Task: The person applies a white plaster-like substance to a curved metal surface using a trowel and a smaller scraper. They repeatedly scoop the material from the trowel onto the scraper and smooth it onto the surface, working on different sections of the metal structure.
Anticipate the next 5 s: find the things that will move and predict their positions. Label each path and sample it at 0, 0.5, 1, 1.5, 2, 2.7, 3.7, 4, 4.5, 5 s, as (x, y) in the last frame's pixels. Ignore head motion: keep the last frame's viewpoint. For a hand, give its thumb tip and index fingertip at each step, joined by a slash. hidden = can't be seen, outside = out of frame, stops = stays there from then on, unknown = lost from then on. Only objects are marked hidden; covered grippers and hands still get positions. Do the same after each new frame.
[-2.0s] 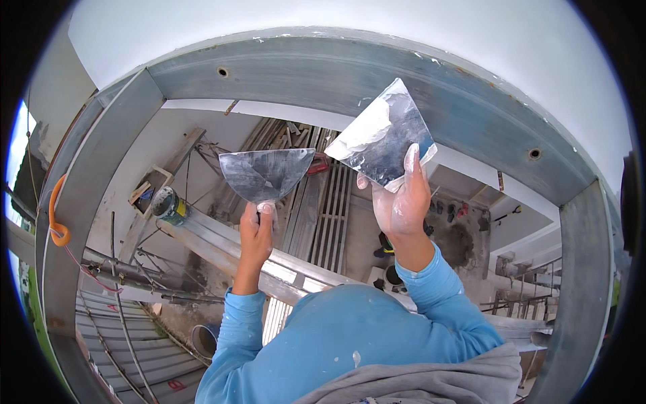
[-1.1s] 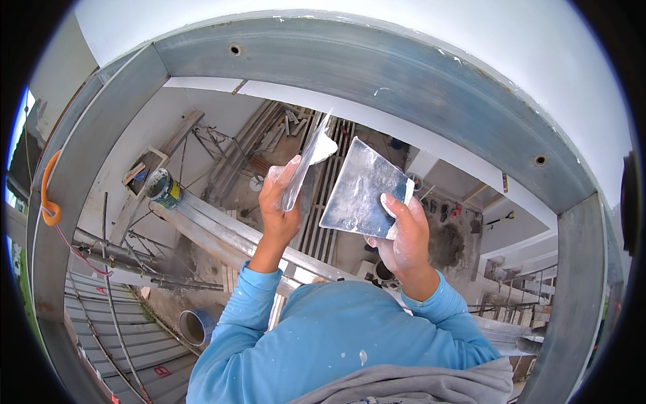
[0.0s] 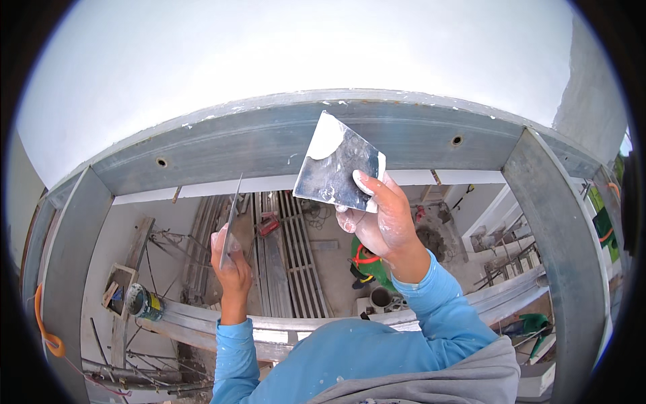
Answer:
wide putty knife with handle: (231, 222) (330, 104) (290, 117) (286, 129) (279, 139) (325, 127) (299, 131) (299, 135) (323, 134) (303, 132)
left hand: (238, 242)/(228, 224) (330, 146)/(322, 132) (336, 132)/(322, 127) (336, 137)/(321, 139) (316, 145)/(314, 152) (359, 142)/(335, 125) (340, 142)/(319, 129) (342, 143)/(321, 131) (358, 149)/(337, 132) (341, 142)/(326, 136)

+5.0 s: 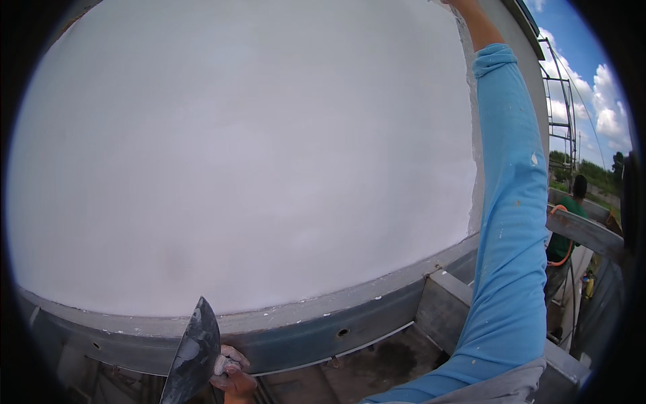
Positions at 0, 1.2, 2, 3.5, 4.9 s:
wide putty knife with handle: (196, 353) (180, 360) (179, 359) (211, 363) (189, 346)
left hand: (226, 364)/(219, 351) (217, 354)/(212, 348) (219, 356)/(213, 349) (238, 368)/(230, 353) (221, 366)/(219, 351)
right hand: outside outside outside outside outside/(477, 4)

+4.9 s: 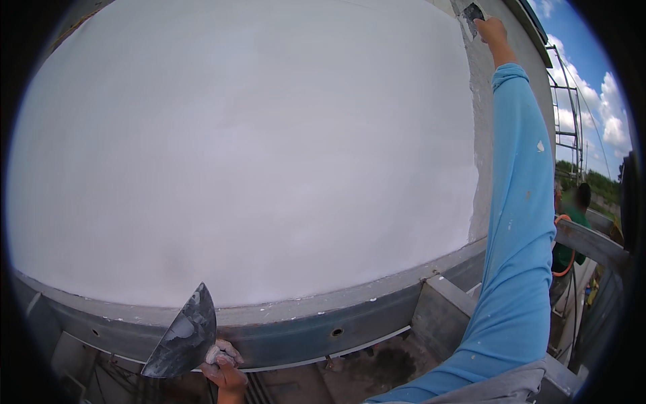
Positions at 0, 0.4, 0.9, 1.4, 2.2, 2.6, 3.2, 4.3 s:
wide putty knife with handle: (187, 336) (182, 349) (183, 351) (210, 344) (227, 327) (204, 333) (190, 338) (223, 331)
rectangular metal scraper: (473, 18) (471, 28) (454, 19) outside hidden hidden (475, 43) (243, 9)
left hand: (216, 357)/(215, 343) (213, 359)/(208, 345) (216, 363)/(199, 341) (230, 361)/(235, 354) (238, 351)/(231, 331) (226, 357)/(214, 333) (218, 358)/(213, 344) (237, 354)/(230, 332)
right hand: (473, 12)/(480, 16) (472, 30)/(479, 34) (445, 21)/(456, 25) outside outside outside (469, 47)/(479, 53) (249, 12)/(262, 1)

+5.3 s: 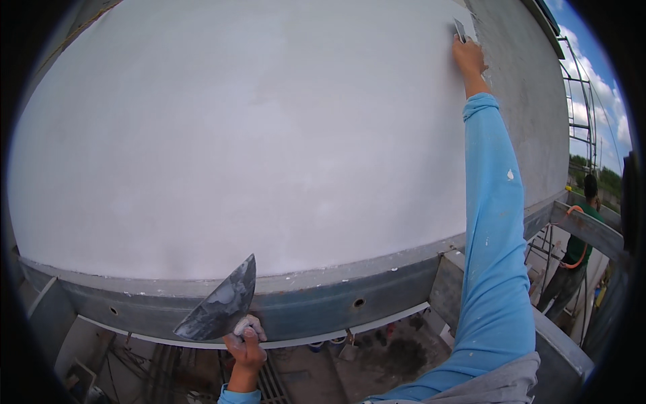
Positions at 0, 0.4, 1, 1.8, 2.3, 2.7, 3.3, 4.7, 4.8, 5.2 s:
wide putty knife with handle: (224, 306) (235, 304) (237, 304) (211, 322) (211, 339) (239, 342) (265, 333) (215, 318) (213, 319) (224, 315)
rectangular metal scraper: (461, 32) (381, 4) outside (484, 16) (475, 15) (454, 4) outside (490, 43) (489, 43) (449, 14)
left hand: (246, 328)/(243, 319) (253, 329)/(246, 309) (252, 328)/(241, 304) (237, 338)/(221, 322) (241, 343)/(248, 340) (248, 345)/(248, 335) (272, 345)/(264, 329) (240, 339)/(228, 319) (240, 339)/(228, 319) (244, 338)/(246, 327)
right hand: (457, 35)/(466, 36) (378, 8)/(393, 3) outside (477, 9)/(482, 15) (459, 1)/(468, 9) outside outside (482, 29)/(485, 39) (480, 29)/(484, 38) (440, 10)/(455, 15)

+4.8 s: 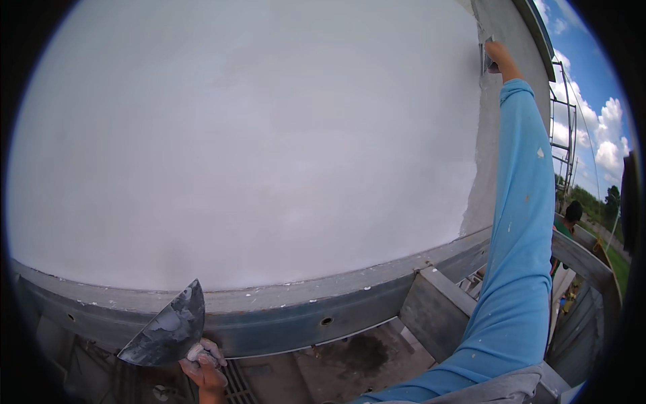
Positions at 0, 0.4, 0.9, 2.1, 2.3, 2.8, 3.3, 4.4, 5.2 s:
wide putty knife with handle: (170, 331) (180, 328) (208, 329) (182, 327) (181, 326) (203, 322) (206, 318) (194, 316) outside
rectangular metal scraper: (489, 57) (454, 20) hidden (490, 70) (466, 54) outside (442, 13) (261, 19) (186, 391)
left hand: (199, 356)/(186, 330) (204, 355)/(204, 341) (222, 351)/(221, 335) (204, 353)/(205, 346) (202, 354)/(203, 346) (218, 349)/(215, 331) (218, 346)/(218, 331) (211, 348)/(213, 337) outside
right hand: (483, 41)/(485, 50) (446, 14)/(460, 22) outside (484, 54)/(485, 63) (460, 36)/(467, 42) outside (440, 15)/(446, 12) (246, 34)/(274, 21) outside

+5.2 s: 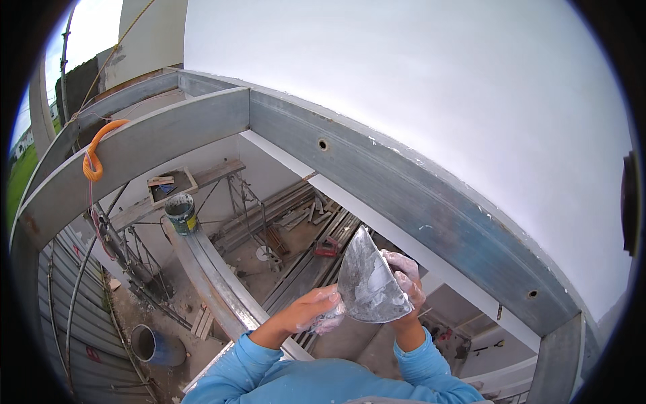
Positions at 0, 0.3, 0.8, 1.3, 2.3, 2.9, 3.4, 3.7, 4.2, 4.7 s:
wide putty knife with handle: (367, 285) (291, 277) (242, 387) (240, 385) (184, 393) hidden hidden hidden hidden hidden
rectangular metal scraper: (396, 271) (328, 301) (375, 370) (341, 350) (200, 325) hidden hidden hidden hidden hidden
left hand: (336, 294)/(350, 303) (278, 296)/(289, 296) (251, 403)/outside (254, 398)/(248, 403) (203, 397)/(197, 403) unknown
right hand: (371, 292)/(388, 277) (340, 309)/(326, 303) (375, 370)/(378, 368) (342, 351)/(346, 350) (199, 321)/(191, 315) unknown

